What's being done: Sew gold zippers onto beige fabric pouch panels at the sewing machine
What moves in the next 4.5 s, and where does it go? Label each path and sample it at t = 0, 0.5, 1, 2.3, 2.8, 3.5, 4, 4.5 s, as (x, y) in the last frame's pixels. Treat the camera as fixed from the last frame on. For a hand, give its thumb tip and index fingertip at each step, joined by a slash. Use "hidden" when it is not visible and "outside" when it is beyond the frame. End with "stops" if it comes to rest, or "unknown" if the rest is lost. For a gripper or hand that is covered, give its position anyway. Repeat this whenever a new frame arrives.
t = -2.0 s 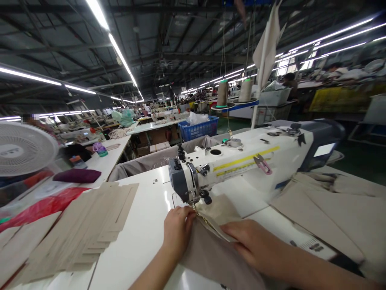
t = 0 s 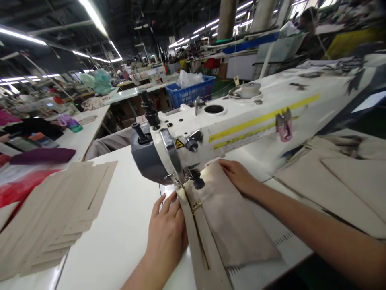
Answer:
beige pouch panel with gold zipper: (222, 219) (222, 224) (221, 224) (217, 239) (215, 233) (198, 219) (196, 209) (195, 210)
left hand: (181, 220)/(191, 206) (179, 218)/(187, 212) (179, 218)/(188, 210) (179, 214)/(191, 201) (178, 211)/(190, 198) (180, 214)/(189, 191) (179, 204)/(187, 193) (180, 202)/(187, 193)
right hand: (214, 165)/(210, 172) (219, 169)/(211, 169) (225, 172)/(217, 175) (195, 206)/(186, 194) (194, 201)/(182, 192) (191, 199)/(179, 193) (192, 197)/(181, 191) (192, 195)/(176, 185)

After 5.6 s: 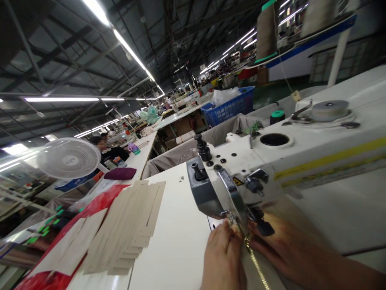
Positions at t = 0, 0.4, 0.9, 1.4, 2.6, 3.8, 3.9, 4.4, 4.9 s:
beige pouch panel with gold zipper: (267, 270) (272, 278) outside outside (268, 260) (272, 225) (258, 210) (270, 232) (270, 213)
left hand: (238, 248)/(246, 232) (236, 250)/(246, 232) (238, 251)/(247, 239) (236, 246)/(249, 238) (229, 239)/(241, 235) (233, 257)/(244, 239) (236, 251)/(238, 237) (243, 259)/(250, 259) (233, 235)/(239, 234)
right hand: (251, 239)/(236, 224) (251, 241)/(237, 226) (253, 245)/(236, 223) (252, 241)/(237, 225) (240, 209)/(242, 216) (256, 252)/(253, 251) (250, 237)/(257, 245) (271, 266)/(248, 250) (250, 234)/(239, 230)

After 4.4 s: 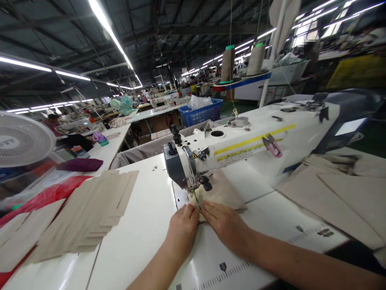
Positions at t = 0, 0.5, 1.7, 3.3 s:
beige pouch panel with gold zipper: (213, 197) (216, 186) (214, 183) (229, 204)
left hand: (195, 215)/(201, 215) (192, 201)/(196, 202) (192, 200)/(196, 200) (213, 248)/(213, 221)
right hand: (211, 215)/(200, 210) (202, 201)/(196, 200) (199, 196)/(196, 200) (222, 233)/(215, 232)

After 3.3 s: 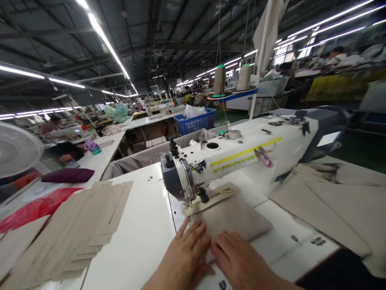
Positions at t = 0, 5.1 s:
beige pouch panel with gold zipper: (226, 216) (228, 228)
left hand: (213, 266)/(211, 235) (189, 217)/(192, 213)
right hand: (221, 248)/(213, 247) (213, 193)/(215, 196)

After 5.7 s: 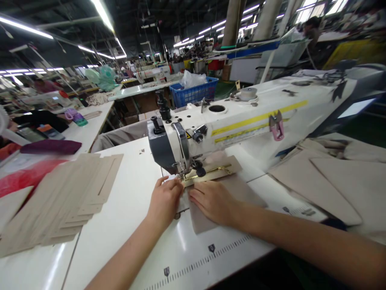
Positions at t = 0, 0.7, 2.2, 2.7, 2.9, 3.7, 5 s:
beige pouch panel with gold zipper: (221, 187) (223, 184) (220, 182) (217, 183) (217, 182) (197, 220) (202, 215)
left hand: (181, 187)/(185, 187) (182, 189)/(188, 186) (183, 184)/(185, 185) (181, 183)/(184, 185) (179, 184)/(183, 185) (182, 198)/(185, 187) (186, 198)/(187, 185)
right hand: (192, 195)/(192, 196) (193, 185)/(186, 186) (191, 181)/(185, 183) (189, 181)/(184, 183) (191, 180)/(188, 182) (195, 196)/(186, 183) (195, 193)/(187, 182)

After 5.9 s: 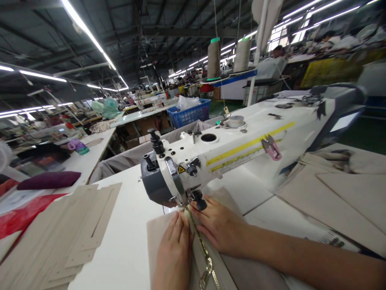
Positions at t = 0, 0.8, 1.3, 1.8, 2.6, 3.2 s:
beige pouch panel with gold zipper: (209, 256) (208, 270) outside hidden hidden hidden
left hand: (188, 235)/(190, 217) (193, 256)/(189, 229) (194, 283)/(192, 254) unknown
right hand: (199, 227)/(188, 213) (205, 249)/(198, 216) (226, 283)/(216, 254) unknown

